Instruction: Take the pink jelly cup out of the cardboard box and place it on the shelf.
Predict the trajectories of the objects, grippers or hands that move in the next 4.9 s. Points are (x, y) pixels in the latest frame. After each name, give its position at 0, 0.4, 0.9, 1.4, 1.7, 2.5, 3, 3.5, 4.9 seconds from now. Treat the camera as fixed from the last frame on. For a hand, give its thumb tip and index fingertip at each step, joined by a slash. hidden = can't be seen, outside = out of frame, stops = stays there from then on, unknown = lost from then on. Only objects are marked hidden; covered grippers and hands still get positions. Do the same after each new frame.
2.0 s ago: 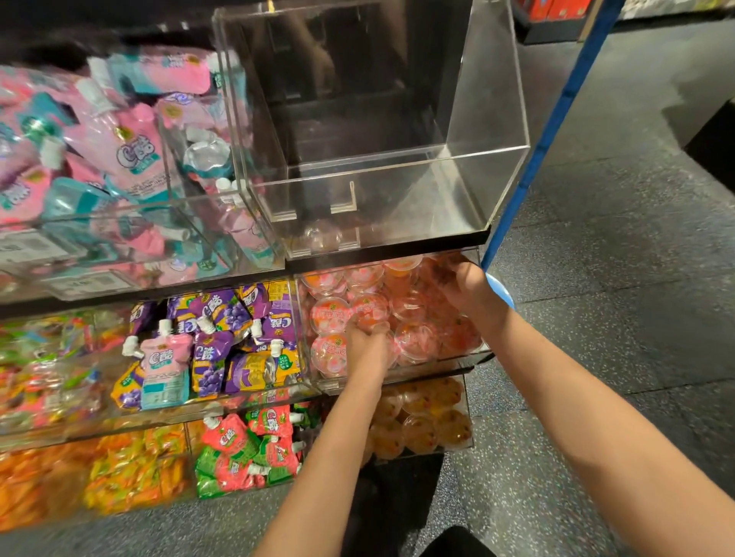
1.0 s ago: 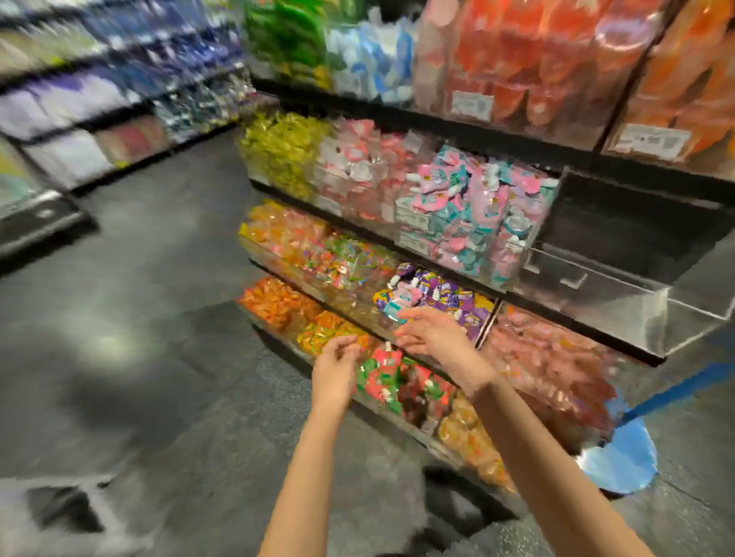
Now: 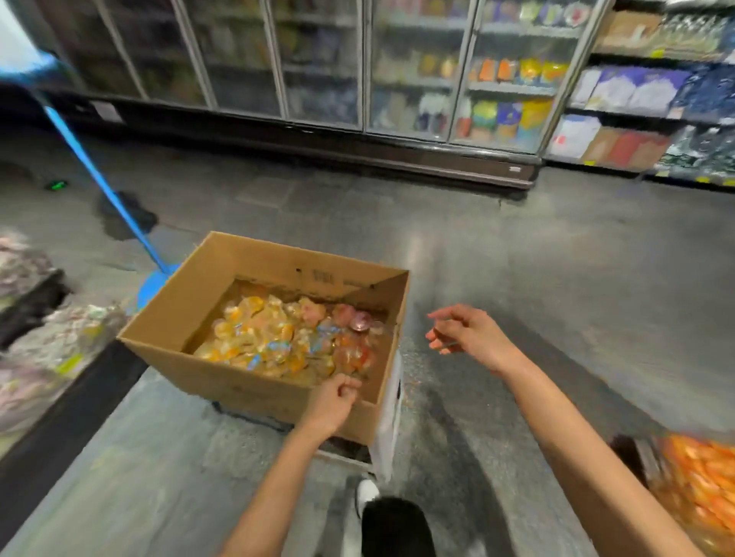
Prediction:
pink jelly cup: hidden (337, 324) (340, 350) (311, 339) (293, 337) (294, 277) (479, 207) hidden hidden
pink jelly cup: hidden hidden hidden hidden (355, 337) (351, 284) (566, 263) hidden hidden
left hand: (352, 390)/(361, 387) (294, 346)/(301, 346) (301, 351)/(298, 341) (318, 346)/(300, 327) (302, 345)/(285, 331) (309, 285)/(303, 268) (501, 243)/(495, 179) unknown
right hand: (440, 327)/(430, 323) (352, 320)/(348, 315) (345, 359)/(348, 340) (320, 337)/(321, 334) (346, 331)/(351, 322) (333, 296)/(353, 276) (497, 278)/(567, 236) unknown

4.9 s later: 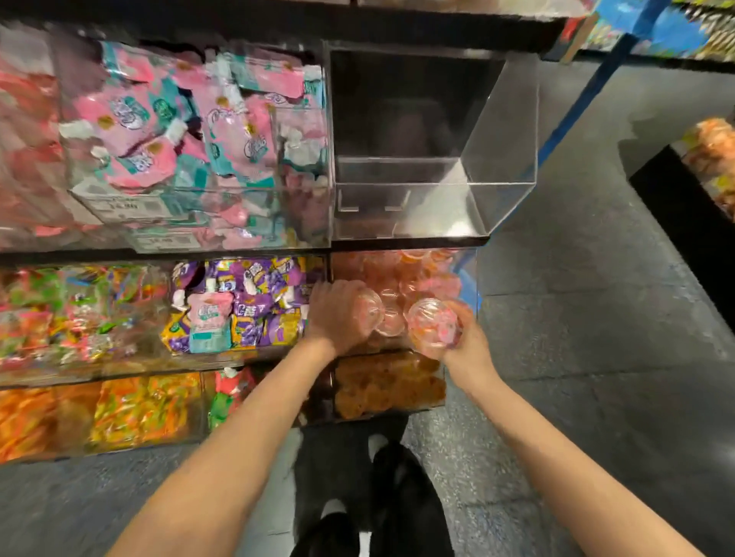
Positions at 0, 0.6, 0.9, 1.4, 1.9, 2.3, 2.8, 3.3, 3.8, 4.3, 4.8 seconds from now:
pink jelly cup: (363, 311) (355, 284) (354, 284) (353, 284) (351, 278) (356, 276) hidden hidden hidden hidden hidden
pink jelly cup: (433, 325) (391, 280) (386, 277) (386, 278) (385, 277) (385, 277) hidden hidden hidden hidden hidden
left hand: (382, 311)/(369, 290) (338, 288)/(347, 262) unknown
right hand: (419, 350)/(436, 310) (377, 287)/(395, 277) (376, 289)/(391, 275) (379, 307)/(403, 288) (393, 308)/(407, 299) (385, 297)/(396, 302) (226, 411)/(226, 422) unknown

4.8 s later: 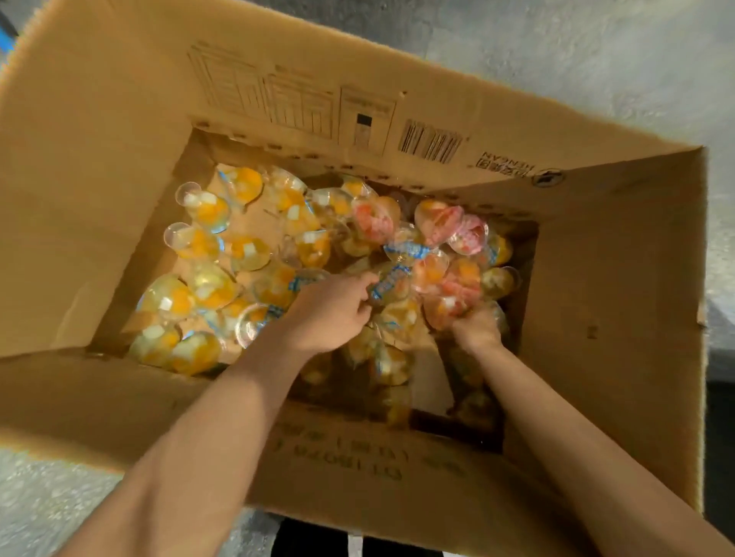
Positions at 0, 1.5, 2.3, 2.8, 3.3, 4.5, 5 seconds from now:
pink jelly cup: (448, 306) (350, 278) outside hidden hidden hidden hidden
pink jelly cup: (438, 221) (443, 253) hidden hidden hidden hidden outside
left hand: (369, 300)/(378, 272) (372, 301)/(330, 229) outside unknown
right hand: (435, 307)/(449, 305) (415, 251)/(455, 245) unknown

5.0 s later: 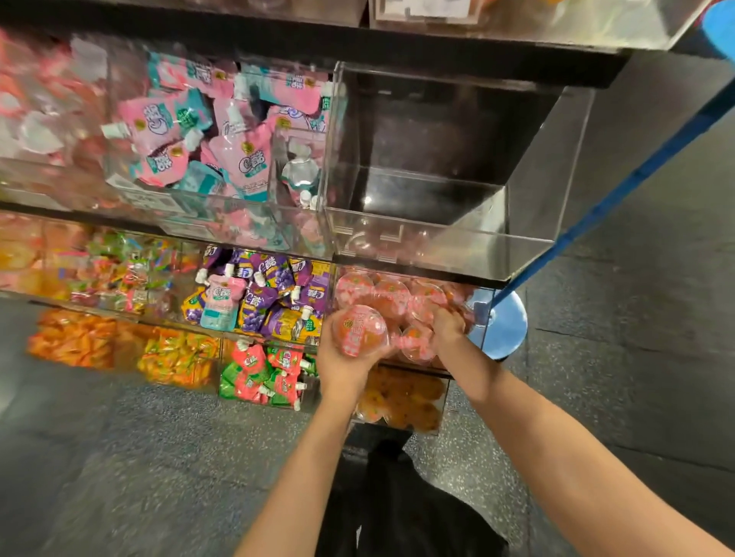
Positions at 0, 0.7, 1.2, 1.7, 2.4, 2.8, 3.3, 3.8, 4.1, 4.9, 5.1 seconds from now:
pink jelly cup: (359, 331) (451, 342) (471, 311) (466, 311) hidden hidden hidden hidden hidden hidden hidden
left hand: (393, 347)/(353, 315) (450, 372)/(429, 318) (410, 342)/(408, 329) (402, 351)/(398, 342) outside outside unknown
right hand: (426, 306)/(451, 293) (457, 341)/(449, 336) (489, 309)/(500, 301) (461, 310)/(454, 320) (66, 550)/outside outside unknown

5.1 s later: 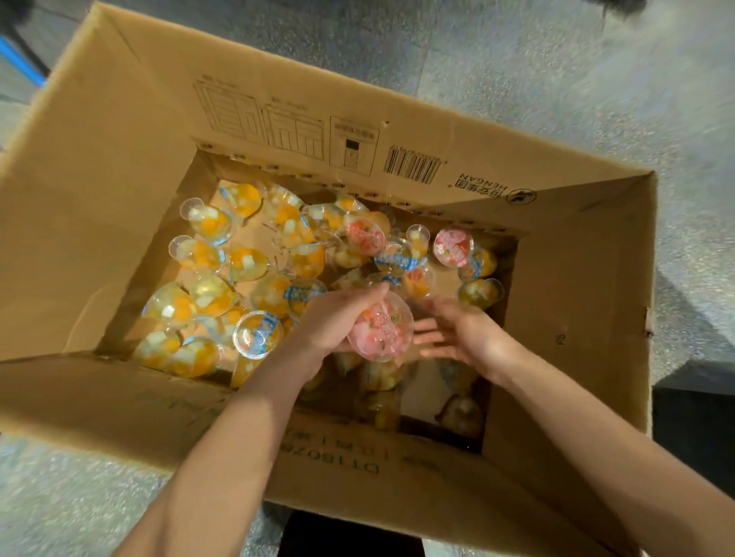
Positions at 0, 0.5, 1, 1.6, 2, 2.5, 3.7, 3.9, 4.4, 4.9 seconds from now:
pink jelly cup: (380, 326) (369, 315) (398, 279) hidden hidden hidden outside outside outside outside
pink jelly cup: (418, 281) (425, 310) (508, 276) hidden hidden hidden hidden hidden outside outside
left hand: (393, 284)/(391, 302) (368, 269)/(371, 279) (389, 220)/(401, 245) unknown
right hand: (426, 299)/(410, 308) (430, 317)/(434, 291) (548, 281)/(520, 274) unknown

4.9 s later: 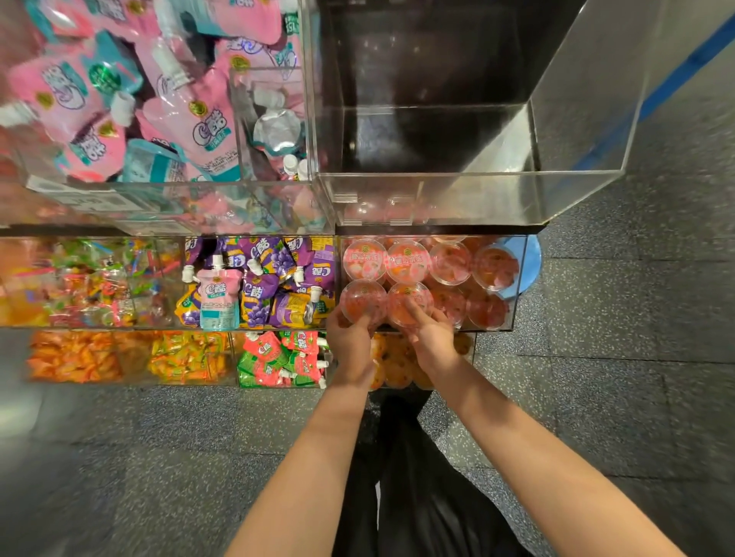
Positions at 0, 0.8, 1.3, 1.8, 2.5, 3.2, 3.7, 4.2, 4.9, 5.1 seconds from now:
left hand: (377, 302)/(360, 302) (302, 351)/(305, 344) outside outside outside outside outside outside outside outside
right hand: (402, 300)/(410, 305) (345, 341)/(341, 350) outside unknown

